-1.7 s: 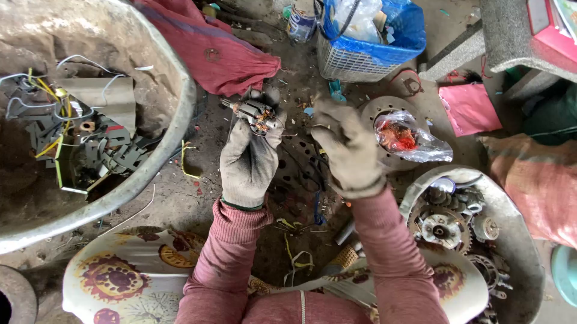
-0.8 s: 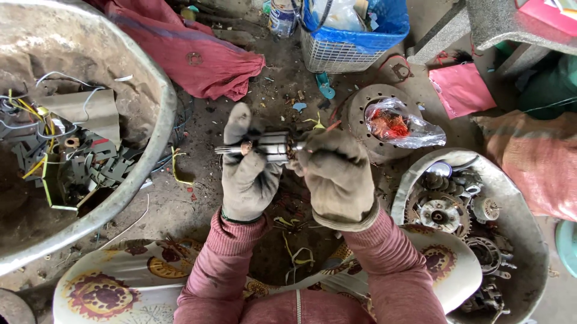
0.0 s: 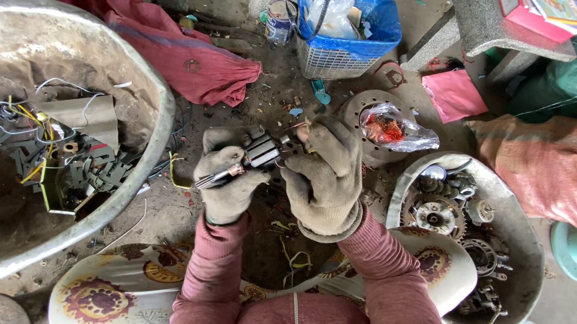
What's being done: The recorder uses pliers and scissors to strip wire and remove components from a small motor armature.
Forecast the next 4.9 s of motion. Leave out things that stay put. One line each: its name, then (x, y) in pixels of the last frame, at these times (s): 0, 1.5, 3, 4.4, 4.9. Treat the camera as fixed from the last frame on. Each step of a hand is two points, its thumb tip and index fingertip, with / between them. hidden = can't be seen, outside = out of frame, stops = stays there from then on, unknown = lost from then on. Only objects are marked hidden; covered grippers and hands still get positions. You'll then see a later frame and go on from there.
small motor armature: (260, 152) (253, 144) (269, 136) (276, 153) (278, 176)
left hand: (269, 181)/(245, 152) (248, 156)/(214, 104) (266, 134)/(264, 117) (296, 170)/(285, 119) (303, 198)/(304, 165)
right hand: (286, 164)/(296, 156) (283, 157)/(276, 147) (288, 148)/(290, 146) (306, 140)/(300, 138) (299, 172)/(296, 167)

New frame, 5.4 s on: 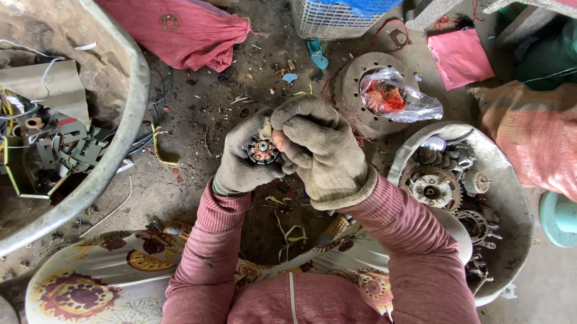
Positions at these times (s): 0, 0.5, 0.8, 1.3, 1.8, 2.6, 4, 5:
small motor armature: (262, 149) (225, 113) (221, 101) (223, 108) (233, 126) (233, 134) (234, 132) (244, 140)
large metal scissors: hidden (299, 138) (301, 135) (302, 132) (394, 136) (328, 191) (319, 193) (324, 195)
left hand: (287, 171)/(286, 134) (253, 132)/(211, 80) (253, 121)/(216, 76) (257, 111)/(224, 82) (264, 127)/(232, 85) (247, 129)/(234, 104) (250, 130)/(240, 103) (262, 141)/(250, 122)
right hand: (291, 127)/(289, 120) (307, 92)/(304, 79) (313, 157)/(312, 142) (301, 143)/(307, 129) (378, 216)/(352, 181) (329, 219)/(305, 194) (324, 204)/(303, 196) (315, 209)/(294, 183)

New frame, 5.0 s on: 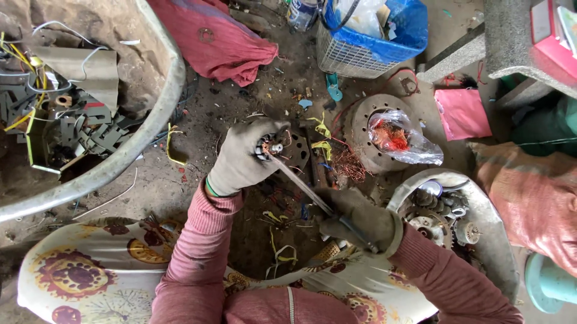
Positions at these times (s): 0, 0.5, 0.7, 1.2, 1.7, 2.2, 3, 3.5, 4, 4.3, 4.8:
small motor armature: (268, 148) (272, 142) (267, 145) (267, 145) (268, 140) (274, 137) (288, 158) (279, 137) (270, 127) (265, 120) (261, 121)
large metal scissors: (330, 211) (340, 209) (342, 209) (341, 209) (339, 205) (337, 204) (326, 208) (337, 207) (331, 200) (323, 202) (325, 200)
left hand: (283, 152)/(276, 132) (283, 142)/(275, 123) (281, 146)/(270, 128) (284, 149)/(275, 126) (278, 140)/(274, 111) (288, 142)/(287, 116) (301, 158)/(296, 133) (292, 139)/(289, 108) (301, 143)/(293, 102) (299, 125)/(281, 95) (297, 122)/(277, 90)
right hand: (322, 223)/(305, 195) (336, 227)/(319, 208) (338, 223)/(320, 204) (333, 230)/(320, 197) (319, 230)/(318, 197) (327, 218)/(326, 222) (309, 226)/(311, 207) (322, 230)/(314, 203) (336, 227)/(308, 204) (332, 217)/(306, 205) (334, 221)/(307, 204)

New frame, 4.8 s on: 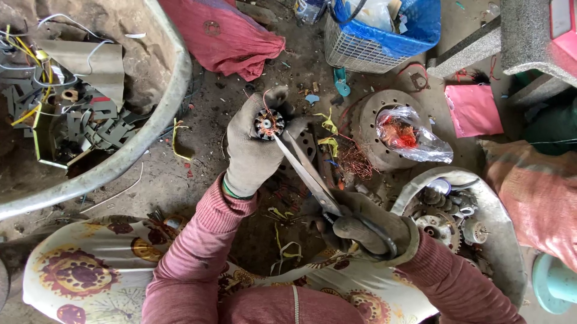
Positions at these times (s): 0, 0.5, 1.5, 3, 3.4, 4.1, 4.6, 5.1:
small motor armature: (268, 124) (265, 126) (271, 127) (281, 131) (280, 134) (281, 131) (266, 130) (274, 139)
large metal scissors: (330, 205) (334, 216) (323, 232) (337, 233) (343, 229) (347, 227) (453, 214) (349, 230)
left hand: (304, 125)/(285, 93) (291, 117)/(276, 88) (300, 117)/(280, 97) (310, 141)/(302, 108) (304, 136)/(292, 107) (297, 128)/(285, 106) (301, 139)/(286, 112) (304, 140)/(286, 114)
right hand: (339, 227)/(311, 208) (315, 222)/(300, 218) (293, 232)/(275, 211) (321, 239)/(296, 219) (329, 236)/(299, 224) (298, 227)/(290, 212) (372, 219)/(380, 196) (334, 247)/(319, 217)

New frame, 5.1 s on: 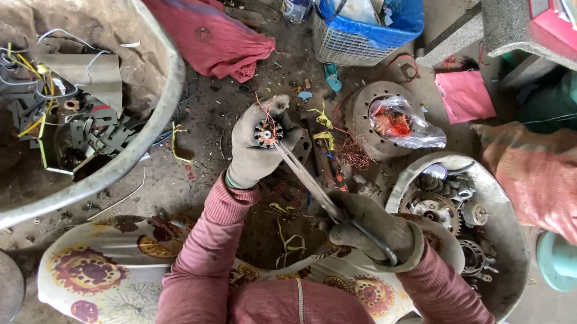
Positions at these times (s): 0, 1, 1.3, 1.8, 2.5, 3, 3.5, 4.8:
small motor armature: (267, 134) (286, 143) (260, 116) (243, 127) (257, 123) (257, 118) (230, 115) (265, 130)
large metal scissors: (334, 212) (329, 194) (342, 156) (299, 136) (296, 144) (293, 151) stops
red-handled pliers: (282, 186) (282, 186) (282, 186) (282, 186) (282, 186) (285, 194) (275, 195) (324, 120)
left hand: (297, 133)/(276, 109) (312, 145)/(302, 124) (287, 119)/(269, 99) (252, 134)/(253, 106) (275, 140)/(259, 99) (261, 145)/(255, 115) (263, 134)/(244, 78) (271, 134)/(266, 94)
right hand: (332, 236)/(318, 208) (336, 218)/(312, 200) (343, 172)/(342, 157) (297, 159)/(298, 158) (295, 144)/(296, 147) (279, 182)/(275, 170) (266, 187)/(265, 190) (356, 131)/(349, 89)

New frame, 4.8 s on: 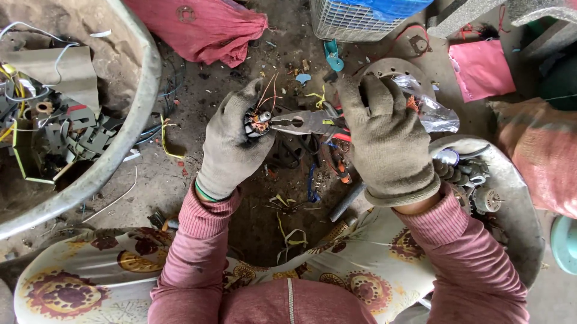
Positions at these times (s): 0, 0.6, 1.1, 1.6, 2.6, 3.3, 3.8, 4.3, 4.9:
small motor armature: (257, 123) (258, 129) (228, 106) (247, 98) (256, 109) (265, 109) (259, 117) (285, 142) (273, 113)
red-handled pliers: (311, 122) (313, 129) (308, 144) (313, 145) (329, 117) hidden hidden (309, 146) (309, 146)
copper wire strand: hidden hidden hidden hidden (286, 107) (299, 113) (260, 128) (331, 133) (366, 136)
left hand: (265, 126)/(256, 84) (262, 132)/(263, 89) (238, 109)/(238, 75) (223, 108)/(245, 75) (236, 96)/(258, 99) (245, 101)/(258, 79) (269, 123)/(267, 98) (282, 130)/(299, 106) (265, 111)/(263, 89)
right hand: (357, 121)/(347, 75) (355, 116)/(352, 90) (328, 156)/(334, 127) (328, 156)/(339, 131) (342, 135)/(341, 104) (291, 125)/(289, 111) (274, 148)/(262, 139) (402, 88)/(397, 108) (371, 128)/(368, 125)

